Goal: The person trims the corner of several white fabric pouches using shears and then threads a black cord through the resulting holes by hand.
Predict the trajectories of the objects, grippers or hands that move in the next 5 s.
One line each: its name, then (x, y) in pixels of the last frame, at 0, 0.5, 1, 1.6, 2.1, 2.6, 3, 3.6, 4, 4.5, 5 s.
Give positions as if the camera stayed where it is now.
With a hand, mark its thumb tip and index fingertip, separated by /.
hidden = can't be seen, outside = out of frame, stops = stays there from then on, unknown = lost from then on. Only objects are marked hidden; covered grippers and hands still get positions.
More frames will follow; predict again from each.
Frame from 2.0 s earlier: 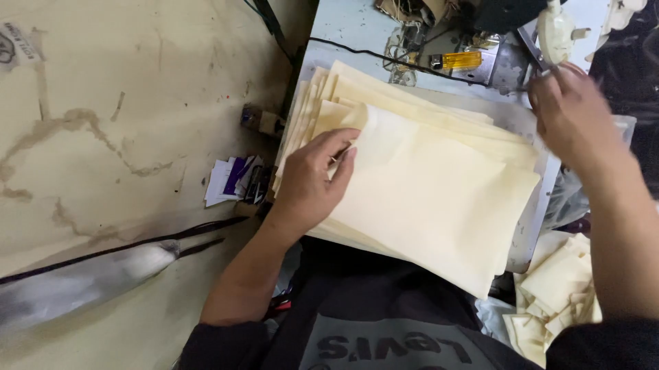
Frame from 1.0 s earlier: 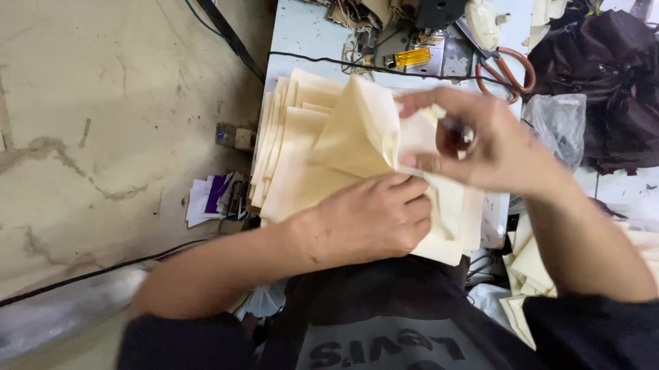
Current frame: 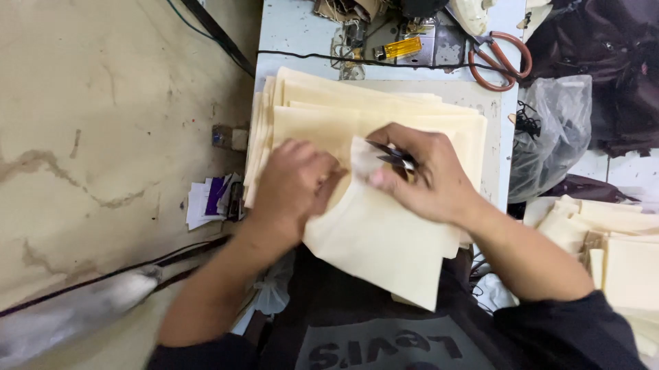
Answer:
cream fabric pouch: (383, 234) (383, 219) (386, 214) (378, 226) (390, 219) stops
small black thread snips: (397, 157) (420, 161) (429, 154) (398, 201) (413, 175) (413, 177) (408, 176) (408, 177) (410, 178) (408, 178) (402, 178)
left hand: (339, 176)/(337, 172) (355, 180)/(353, 138) (346, 152)/(347, 149) (369, 162)/(370, 166) (370, 167)/(379, 168) (372, 167)/(381, 170) (377, 169)/(382, 175) (378, 171)/(387, 172) (378, 170)/(385, 175) (378, 170)/(385, 177) (375, 173)/(385, 171)
right hand: (364, 174)/(365, 145) (383, 168)/(384, 161) (386, 154)/(387, 150) (388, 216)/(379, 172) (403, 182)/(408, 150) (409, 180)/(410, 155) (408, 179)/(410, 161) (414, 181)/(409, 162) (412, 181)/(413, 164) (412, 183)/(412, 166) (407, 181)/(405, 164)

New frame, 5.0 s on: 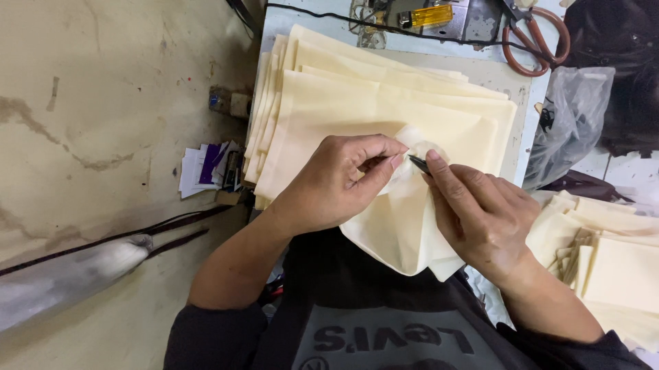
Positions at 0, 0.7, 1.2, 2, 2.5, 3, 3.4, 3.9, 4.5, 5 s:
small black thread snips: (426, 168) (431, 166) (430, 168) (426, 167) (441, 166) (428, 141) (433, 168) stops
left hand: (400, 160)/(410, 159) (398, 158)/(407, 163) (396, 161)/(404, 163) (395, 163)/(404, 167) (392, 162)/(403, 161) (394, 157)/(391, 164) (404, 169)/(401, 154) (392, 156)/(400, 157) (395, 157)/(399, 162) (393, 156)/(393, 167)
right hand: (431, 171)/(433, 153) (436, 171)/(439, 150) (435, 173)/(438, 152) (429, 171)/(434, 154) (437, 178)/(450, 145) (412, 158)/(425, 122) (428, 178)/(442, 152) (429, 181)/(438, 155) stops

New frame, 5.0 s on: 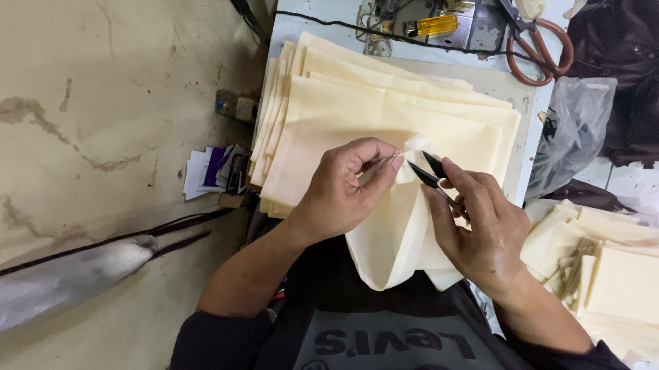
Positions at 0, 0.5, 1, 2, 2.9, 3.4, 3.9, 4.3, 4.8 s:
cream fabric pouch: (412, 221) (409, 220) (411, 221) (411, 221) (408, 220) (407, 223) (407, 223) (412, 226) (425, 230)
small black thread snips: (436, 176) (426, 171) (427, 173) (426, 172) (423, 171) (423, 172) (419, 171) (422, 168) (436, 169)
left hand: (399, 162)/(399, 173) (400, 162)/(405, 165) (399, 158)/(408, 164) (400, 157)/(404, 167) (395, 159)/(403, 166) (395, 159)/(402, 168) (397, 162)/(404, 171) (398, 159)/(406, 164) (412, 156)/(416, 157)
right hand: (429, 187)/(447, 164) (429, 180)/(436, 164) (429, 178)/(435, 160) (430, 179)/(431, 162) (429, 179)/(431, 159) (427, 179)/(430, 160) (432, 180)/(422, 166) (429, 183)/(426, 165) (446, 183)/(442, 162)

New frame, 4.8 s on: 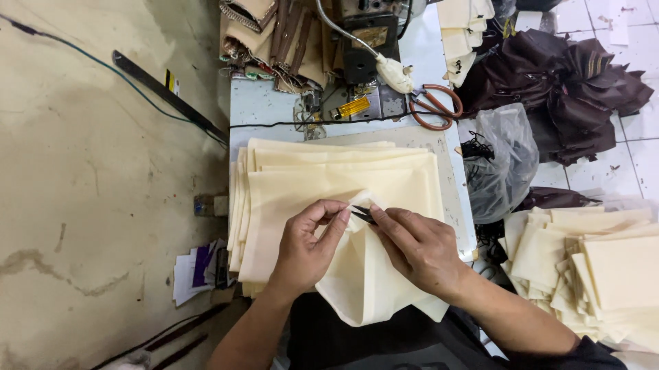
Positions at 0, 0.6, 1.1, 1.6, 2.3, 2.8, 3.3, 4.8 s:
cream fabric pouch: (379, 269) (383, 273) (391, 272) (386, 262) (381, 269) (384, 262) (374, 254) (371, 261)
small black thread snips: (369, 217) (391, 220) (389, 206) (386, 198) (384, 205) (393, 189) (389, 181) (379, 199)
right hand: (381, 226)/(370, 211) (383, 234)/(389, 202) (371, 220)/(374, 193) (370, 211)/(373, 185) (370, 222)/(365, 197) (390, 202)/(379, 174) (391, 175)/(374, 175) (374, 188)/(367, 198)

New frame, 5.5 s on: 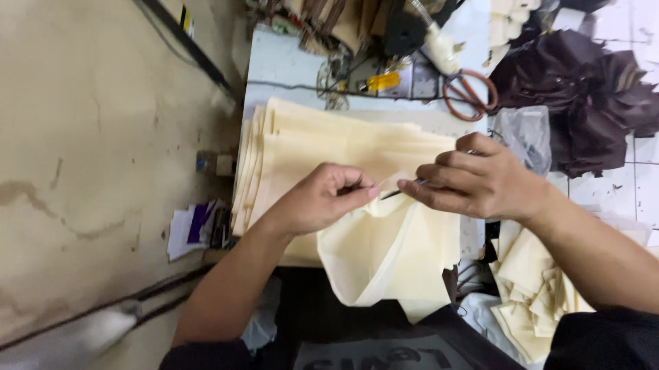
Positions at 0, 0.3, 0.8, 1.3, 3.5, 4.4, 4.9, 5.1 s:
cream fabric pouch: (391, 252) (390, 247) (388, 244) (399, 241) (393, 243) (388, 244) (391, 247) (405, 253)
small black thread snips: (410, 186) (477, 133) (471, 43) (448, 34) (460, 40) stops
left hand: (378, 191)/(375, 205) (349, 199)/(354, 190) (333, 212)/(334, 205) (341, 205)/(345, 201) (343, 200)/(346, 197) (345, 188)/(347, 189) (359, 193)/(358, 194) (390, 198)/(386, 200)
right hand: (411, 179)/(400, 185) (462, 130)/(466, 113) (466, 56)/(476, 31) (445, 50)/(452, 33) (595, 309)/(568, 287) (458, 299)/(455, 295) (544, 229)/(541, 245) (465, 197)/(465, 162)

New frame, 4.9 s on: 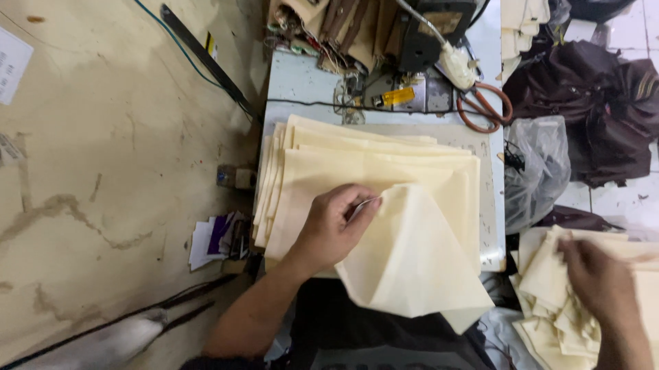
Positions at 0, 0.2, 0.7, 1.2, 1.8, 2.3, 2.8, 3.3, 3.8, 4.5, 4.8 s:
cream fabric pouch: (412, 257) (427, 262) (406, 254) (408, 248) (414, 250) stops
black cord: (381, 110) (381, 110) (359, 105) (354, 106) (407, 153) (447, 180) (439, 212) (408, 227) (416, 213) (418, 225) (424, 217)
left hand: (378, 204)/(377, 205) (409, 209)/(405, 211) (361, 199)/(362, 200) (358, 200)/(360, 203) (368, 156)/(364, 155) (313, 164)/(301, 172) (319, 199)/(313, 203) (404, 230)/(396, 227) (331, 204)/(322, 212) (334, 178)/(324, 165) (367, 134)/(375, 132)
right hand: (566, 240)/(564, 257) (484, 207)/(483, 173) (362, 98)/(362, 101) (340, 103)/(338, 101) (428, 160)/(425, 156) (571, 204)/(567, 207) (554, 235)/(558, 242) (415, 236)/(407, 223) (474, 224)/(474, 228) (465, 246)/(462, 251) (453, 232)/(456, 238)

